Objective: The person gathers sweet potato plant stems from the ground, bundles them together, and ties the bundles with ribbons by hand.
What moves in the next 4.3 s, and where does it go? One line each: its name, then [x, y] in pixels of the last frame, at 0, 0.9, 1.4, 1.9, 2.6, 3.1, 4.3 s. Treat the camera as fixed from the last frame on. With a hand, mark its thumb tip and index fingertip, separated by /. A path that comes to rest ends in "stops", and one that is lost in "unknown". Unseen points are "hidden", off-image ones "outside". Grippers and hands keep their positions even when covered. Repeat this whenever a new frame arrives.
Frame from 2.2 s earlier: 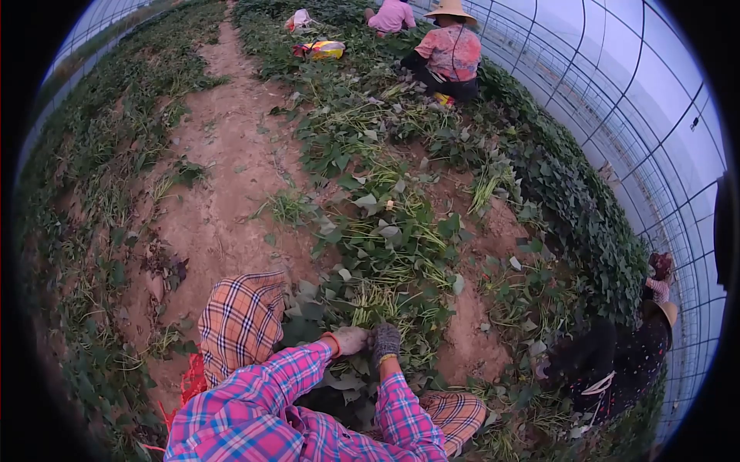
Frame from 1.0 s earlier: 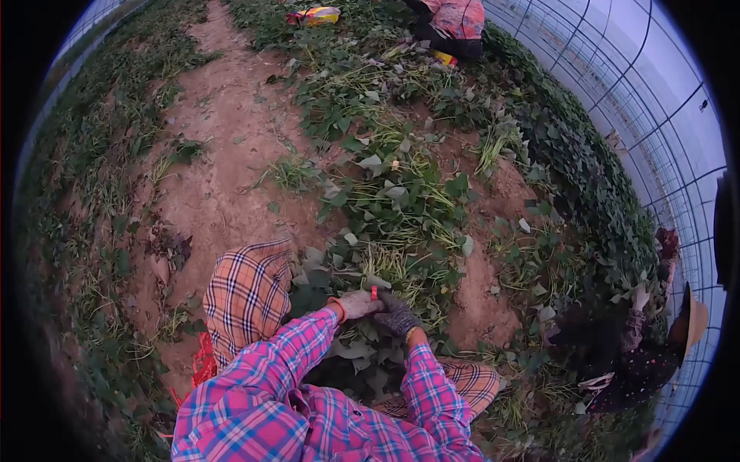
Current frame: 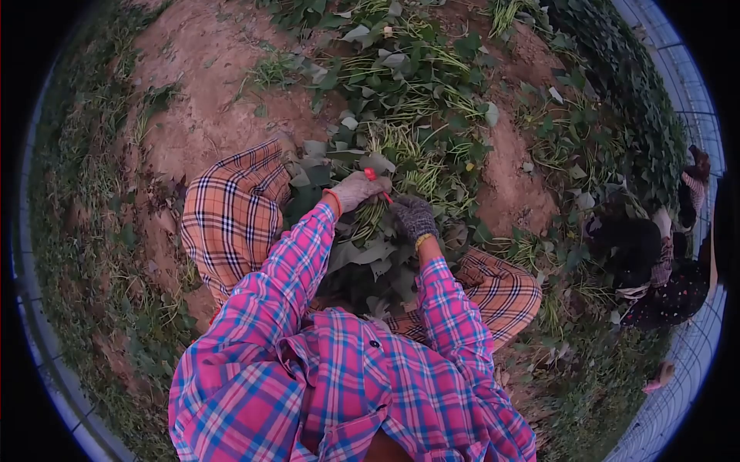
red ribbon: [373, 179] [358, 183] [355, 183] [347, 184] [358, 180] [373, 192] [372, 193]
left hand: [382, 183]/[385, 189] [380, 190]/[375, 184] [372, 185]/[367, 180] [368, 189]/[366, 182] [376, 187]/[371, 182] [372, 185]/[370, 180] [371, 186]/[364, 184]
right hand: [390, 208]/[392, 204] [377, 191]/[380, 183] [375, 186]/[378, 180] [374, 195]/[375, 185] [377, 191]/[380, 185] [378, 192]/[383, 183] [377, 182]/[378, 175]

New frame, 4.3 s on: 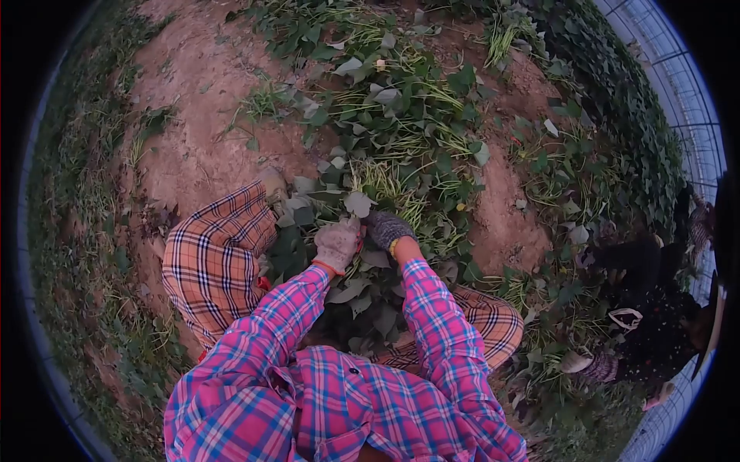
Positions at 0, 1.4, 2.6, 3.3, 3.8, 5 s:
bundle of sweet potato stems: [361, 263] [361, 269] [359, 268] [359, 268] [363, 258] [243, 50]
red ribbon: [360, 237] [361, 232] [359, 223] [370, 224] [360, 229] [180, 57]
left hand: [358, 230]/[352, 228] [355, 256]/[354, 256] [362, 243]/[354, 243] [363, 235]/[366, 229] [345, 209]/[336, 209] [145, 123]/[161, 123]
right hand: [365, 226]/[366, 218] [375, 226]/[370, 215] [368, 214]/[374, 204] [374, 244]/[380, 229] [429, 244]/[435, 245] [203, 32]/outside

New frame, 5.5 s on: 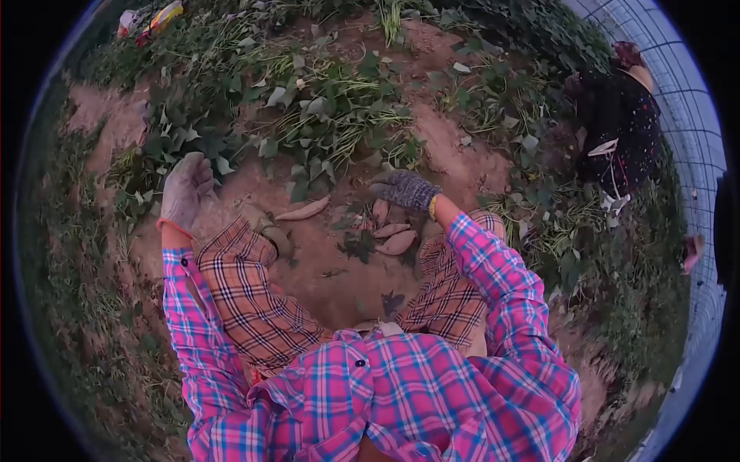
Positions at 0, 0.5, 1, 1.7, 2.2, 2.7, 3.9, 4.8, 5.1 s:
red ribbon: hidden hidden hidden hidden hidden [160, 371] [250, 276] [444, 206] [405, 251]
left hand: [193, 158]/[201, 159] [260, 173]/[257, 177] [242, 155]/[242, 160] [223, 358]/[234, 364] [235, 348]/[236, 356] [142, 363]/[142, 342] [287, 332]/[284, 307] [399, 315]/[418, 276] [412, 266]/[424, 232]
right hand: [375, 195]/[371, 188] [366, 224]/[355, 213] [373, 224]/[368, 211] [381, 229]/[379, 220] [381, 229]/[380, 220] [380, 234]/[376, 226] [135, 318]/[150, 363] [399, 241]/[401, 240] [411, 269]/[403, 261]

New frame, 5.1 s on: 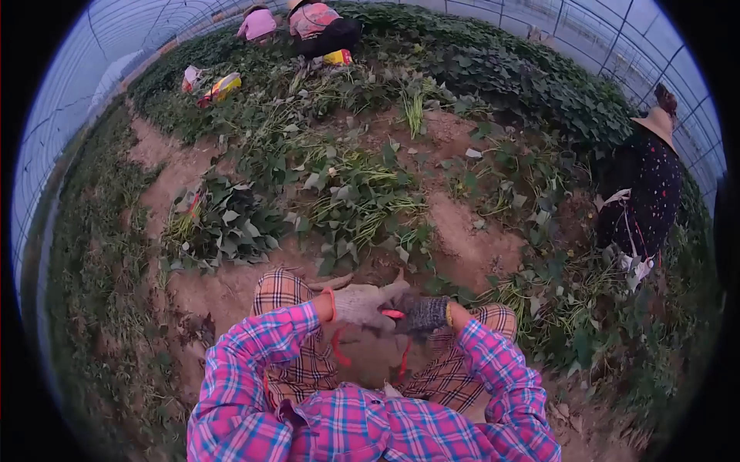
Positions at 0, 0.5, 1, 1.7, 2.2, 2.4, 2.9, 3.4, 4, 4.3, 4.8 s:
red ribbon: [391, 314] [356, 243] [371, 283] [375, 279] [385, 279] [392, 276] [397, 277] [418, 270] [355, 309] [356, 291] [358, 284]
bundle of sweet potato stems: [584, 323] [584, 323] [584, 323] [584, 323] [562, 314] [554, 323] [597, 350] [491, 242] [395, 276] [385, 271] [390, 267]
left hand: [389, 324]/[404, 297] [323, 237]/[326, 237] [356, 295]/[362, 263] [357, 282]/[356, 289] [369, 282]/[363, 287] [378, 284]/[374, 283] [380, 277]/[382, 278] [399, 265]/[404, 256] [368, 275]/[378, 266] [369, 262]/[374, 263] [368, 265]/[373, 252]
right hand: [398, 332]/[395, 326] [409, 276]/[407, 271] [389, 294]/[388, 281] [586, 308]/[604, 312] [569, 314]/[592, 312] [568, 328]/[583, 330] [591, 358]/[604, 356] [479, 246]/[494, 213] [388, 270]/[393, 250] [382, 259]/[386, 244] [385, 269]/[379, 260]

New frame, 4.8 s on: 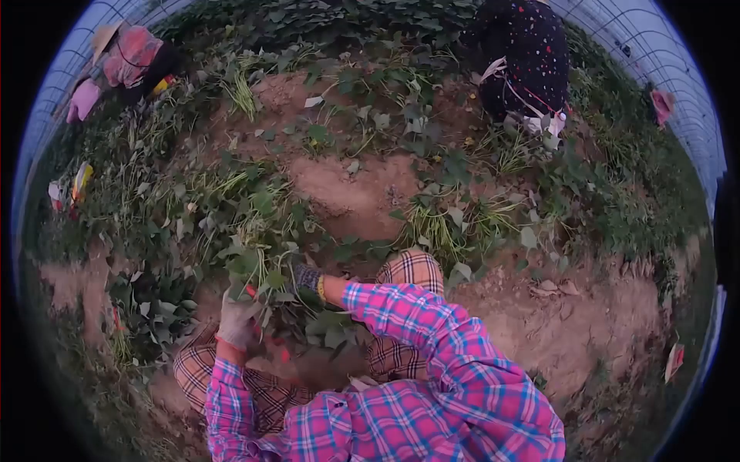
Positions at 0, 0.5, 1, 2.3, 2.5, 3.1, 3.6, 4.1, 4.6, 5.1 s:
red ribbon: [257, 318] [197, 288] [213, 275] [211, 290] [216, 294] [272, 276] [253, 348] [285, 253] [271, 295] [259, 337]
bundle of sweet potato stems: [277, 277] [293, 273] [298, 271] [325, 232] [311, 230] [283, 255] [262, 284] [249, 288] [255, 285] [253, 304]
left hand: [253, 294]/[250, 278] [189, 280]/[205, 278] [222, 287]/[222, 283] [201, 310]/[206, 308] [202, 316]/[209, 312] [226, 302]/[213, 276] [244, 299]/[237, 269] [256, 296]/[255, 277] [252, 290]/[249, 275] [236, 302]/[245, 280]
right hand: [281, 276]/[272, 269] [324, 271]/[313, 267] [324, 269]/[315, 267] [373, 202]/[366, 192] [348, 198]/[341, 190] [325, 241]/[313, 235] [310, 276]/[298, 260] [260, 288]/[249, 265] [266, 292]/[248, 266] [262, 285]/[262, 271]

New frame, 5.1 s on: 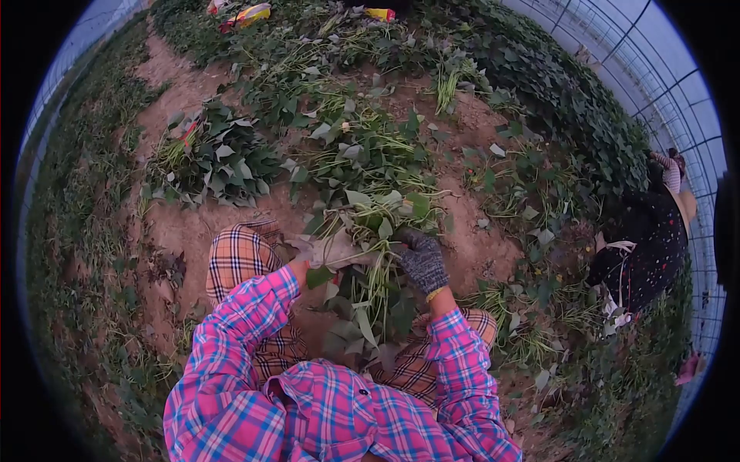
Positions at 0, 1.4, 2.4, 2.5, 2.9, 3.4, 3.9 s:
red ribbon: [335, 278] [406, 237] [381, 226] [381, 222] [380, 209] [275, 239] hidden
bundle of sweet potato stems: [368, 254] [352, 262] [325, 207] [325, 204] [298, 182] [284, 173] [307, 186]
left hand: [341, 236]/[364, 228] [350, 255]/[359, 228] [317, 207]/[315, 192] [314, 205]/[314, 189] [284, 180]/[290, 171] [243, 166]/[258, 153] [273, 160]/[292, 151]
right hand: [389, 249]/[394, 238] [427, 246]/[428, 241] [419, 264]/[424, 255] [422, 263]/[428, 253] [463, 271]/[469, 265] [501, 316]/[508, 311] [484, 310]/[487, 303]

